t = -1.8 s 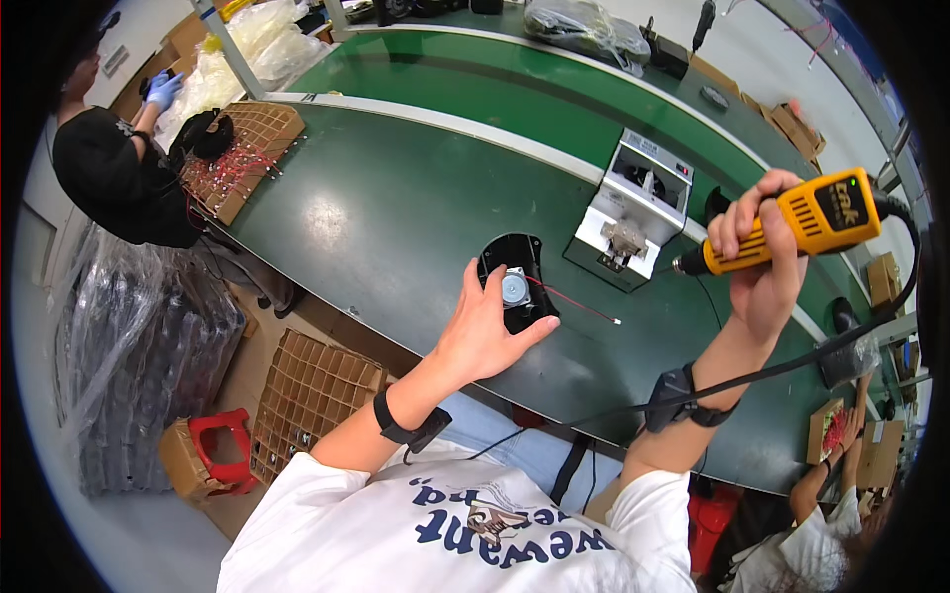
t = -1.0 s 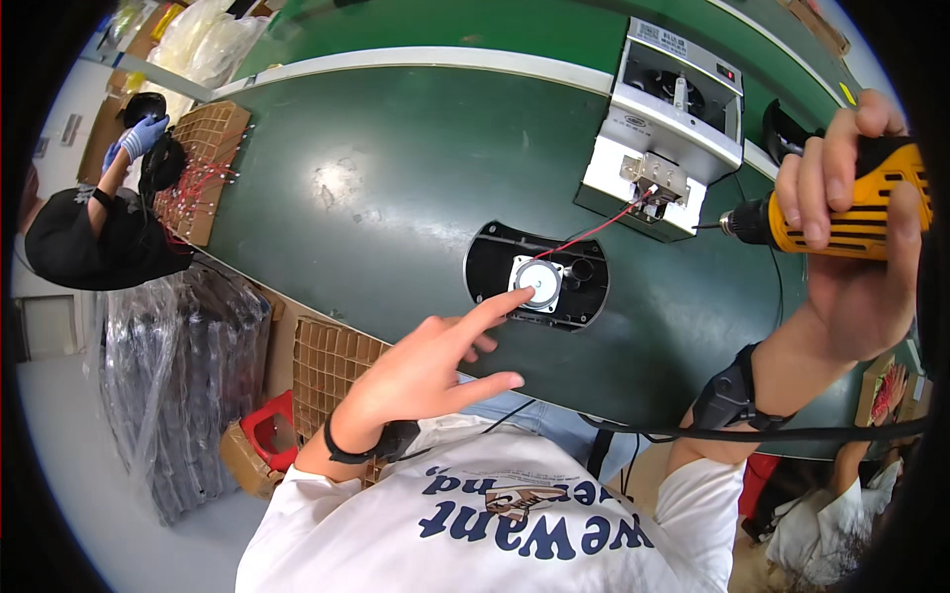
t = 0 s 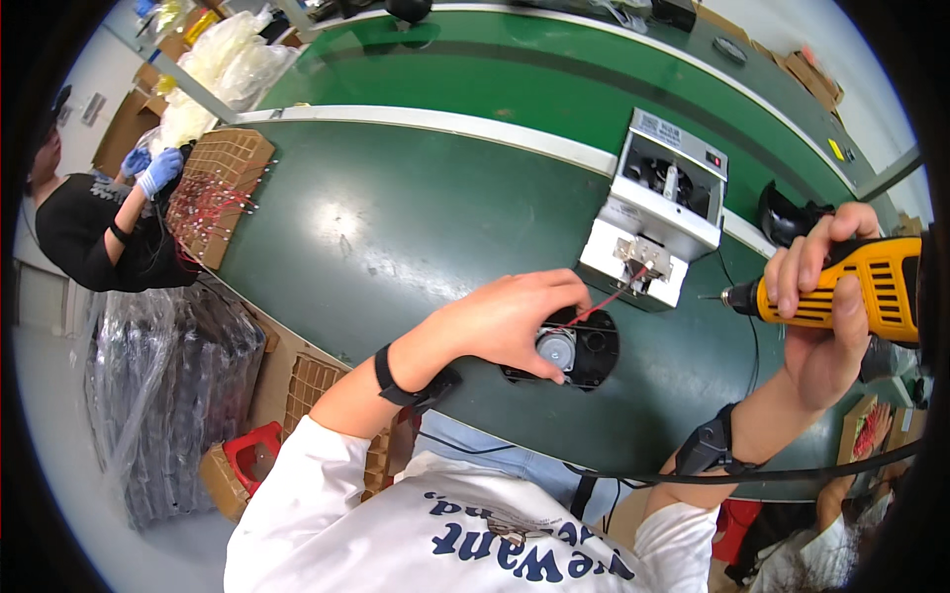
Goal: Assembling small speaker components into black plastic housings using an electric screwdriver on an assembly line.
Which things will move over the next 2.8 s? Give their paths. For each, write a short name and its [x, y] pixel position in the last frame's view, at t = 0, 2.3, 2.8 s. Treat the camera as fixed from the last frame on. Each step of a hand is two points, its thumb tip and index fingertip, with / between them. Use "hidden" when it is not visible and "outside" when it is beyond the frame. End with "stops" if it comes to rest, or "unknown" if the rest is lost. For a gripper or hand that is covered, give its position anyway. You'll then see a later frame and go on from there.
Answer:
black plastic housing: [567, 348] [588, 335] [639, 336]
small round speaker with red wire: [555, 350] [569, 338] [622, 338]
left hand: [556, 370]/[577, 314] [553, 355]/[559, 328] [577, 353]/[588, 324]

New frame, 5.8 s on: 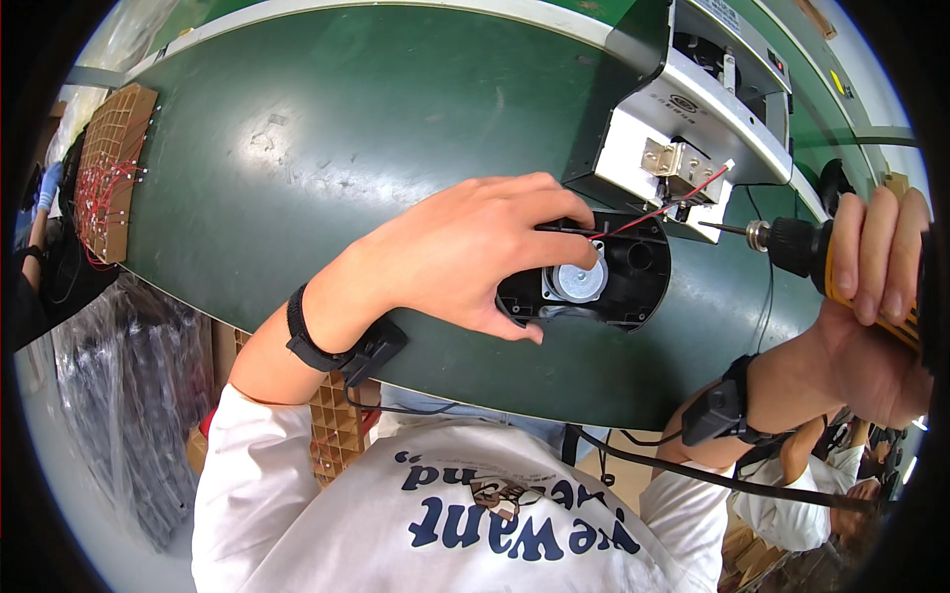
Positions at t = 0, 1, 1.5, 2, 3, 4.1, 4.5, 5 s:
yellow electric screwdriver: [858, 270] [872, 390] [852, 387] [832, 390] [822, 396] [835, 373] [882, 327] hidden
black plastic housing: [591, 274] [599, 277] [601, 272] [608, 271] [610, 266] [603, 264] [616, 276] [516, 257]
small round speaker with red wire: [576, 277] [581, 280] [583, 273] [593, 274] [595, 270] [588, 269] [602, 279] [538, 246]
left hand: [530, 319]/[582, 263] [539, 316]/[588, 256] [542, 316]/[598, 245] [543, 326]/[601, 251] [551, 319]/[602, 253] [548, 320]/[588, 267] [567, 307]/[608, 259] [503, 260]/[536, 216]

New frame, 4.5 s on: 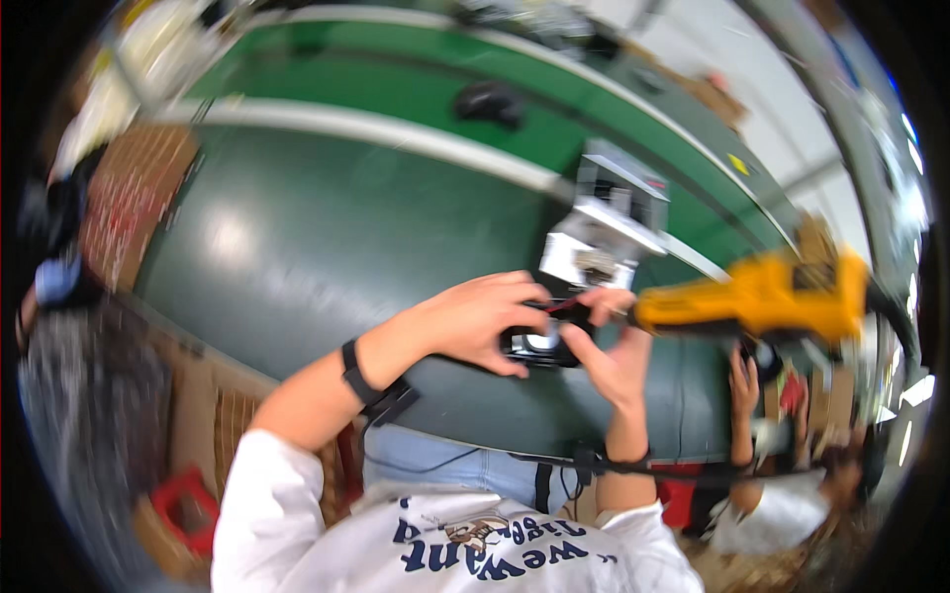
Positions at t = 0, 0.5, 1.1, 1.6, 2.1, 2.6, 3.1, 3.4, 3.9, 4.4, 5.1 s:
yellow electric screwdriver: [750, 304] [654, 150] [597, 111] [739, 166] [758, 244] [710, 242] [698, 256] [706, 263] [710, 295] stops
black plastic housing: [549, 335] [478, 337] [417, 282] [517, 338] [541, 352] [541, 342] stops
small round speaker with red wire: [540, 338] [492, 329] [504, 334] [514, 339] [531, 355] [532, 345] [534, 343] stops
left hand: [518, 371]/[542, 331] [467, 344]/[490, 310] [367, 341]/[368, 262] [479, 372]/[501, 334] [504, 387]/[530, 351] [506, 382]/[533, 351] [508, 381]/[535, 348] [509, 387]/[532, 347] [534, 332]/[537, 311] stops
right hand: [561, 330]/[598, 321] [611, 185]/[682, 161] [549, 166]/[631, 94] [695, 188]/[717, 167] [718, 218]/[721, 186] [728, 217]/[698, 181] [745, 230]/[704, 178] [771, 250]/[731, 189] [783, 313]/[744, 220] [788, 321]/[747, 218] [790, 319]/[750, 220]

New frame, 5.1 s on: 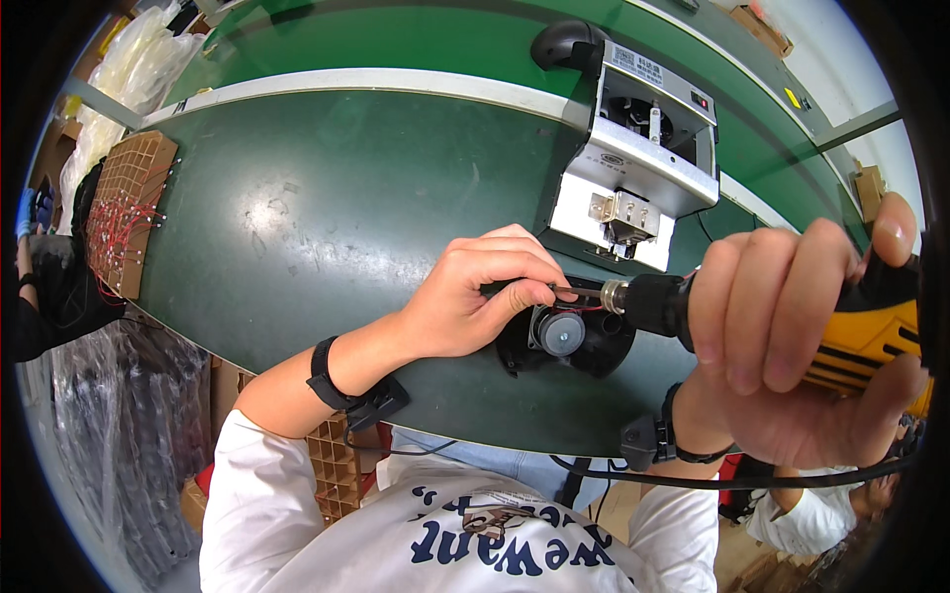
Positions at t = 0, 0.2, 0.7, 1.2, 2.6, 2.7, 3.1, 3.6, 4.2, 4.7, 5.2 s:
yellow electric screwdriver: [813, 326] [811, 328] [817, 350] [747, 319] [816, 354] [803, 334] [773, 318] [834, 361] [806, 344] [773, 326] [735, 311]
left hand: [554, 300]/[561, 289] [553, 298]/[561, 291] [531, 396]/[562, 353] [533, 371]/[573, 339] [529, 374]/[575, 337] [534, 371]/[578, 335] [520, 374]/[556, 352] [517, 378]/[537, 355] [519, 378]/[536, 356] unknown
right hand: [910, 402]/[886, 196] [906, 422]/[881, 201] [901, 416]/[882, 204] [831, 405]/[815, 210] [874, 473]/[900, 315] [850, 447]/[878, 306] [738, 396]/[781, 371] [875, 376]/[889, 361] [833, 389]/[857, 363] [777, 392]/[817, 350] [720, 395]/[764, 338]

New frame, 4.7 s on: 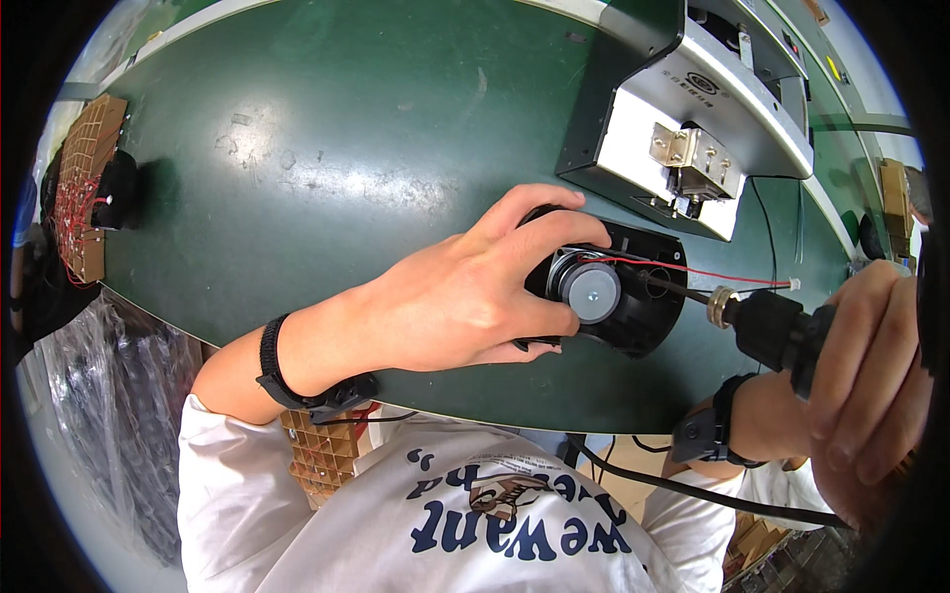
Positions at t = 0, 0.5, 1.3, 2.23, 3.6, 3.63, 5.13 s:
yellow electric screwdriver: [846, 359] [847, 370] [848, 418] [836, 392] [864, 413] [862, 410] [847, 370]
black plastic housing: [604, 284] [602, 282] [624, 292] [629, 292] [611, 290] [610, 289] [627, 283]
right hand: [829, 434]/[883, 412] [793, 462]/[874, 439] unknown

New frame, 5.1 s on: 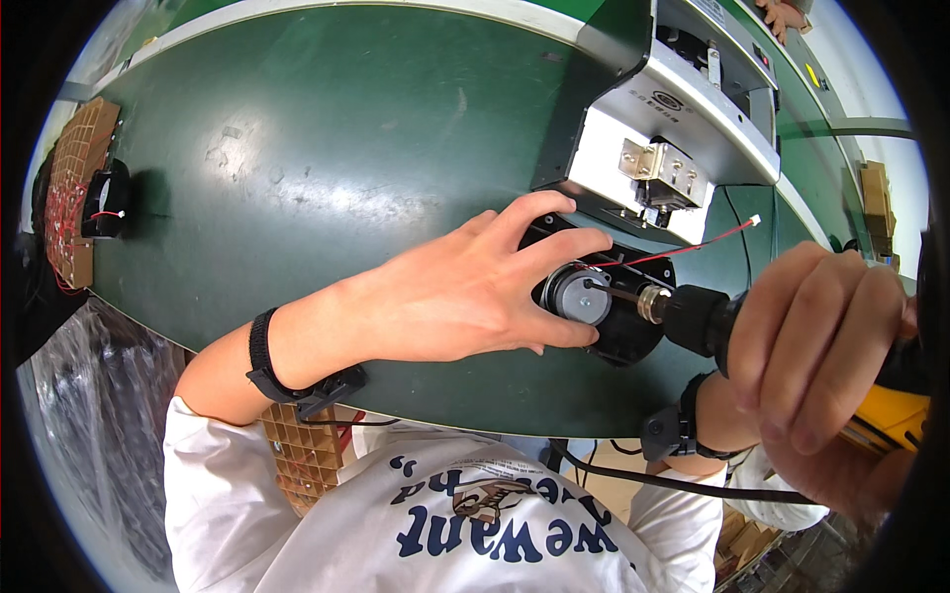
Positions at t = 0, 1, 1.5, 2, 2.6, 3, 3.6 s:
yellow electric screwdriver: [816, 359] [783, 309] [758, 300] [775, 327] [787, 334] [794, 325] [855, 384]
left hand: [528, 337]/[578, 340] [535, 339]/[592, 334] [533, 338]/[594, 334] [536, 344]/[596, 335] [537, 346]/[598, 338] [537, 350]/[598, 338] [552, 320]/[575, 284]
right hand: [923, 314]/[775, 453] [804, 474]/[857, 223] [765, 446]/[823, 211] [767, 477]/[856, 253] [798, 475]/[867, 252] [805, 470]/[871, 239] unknown

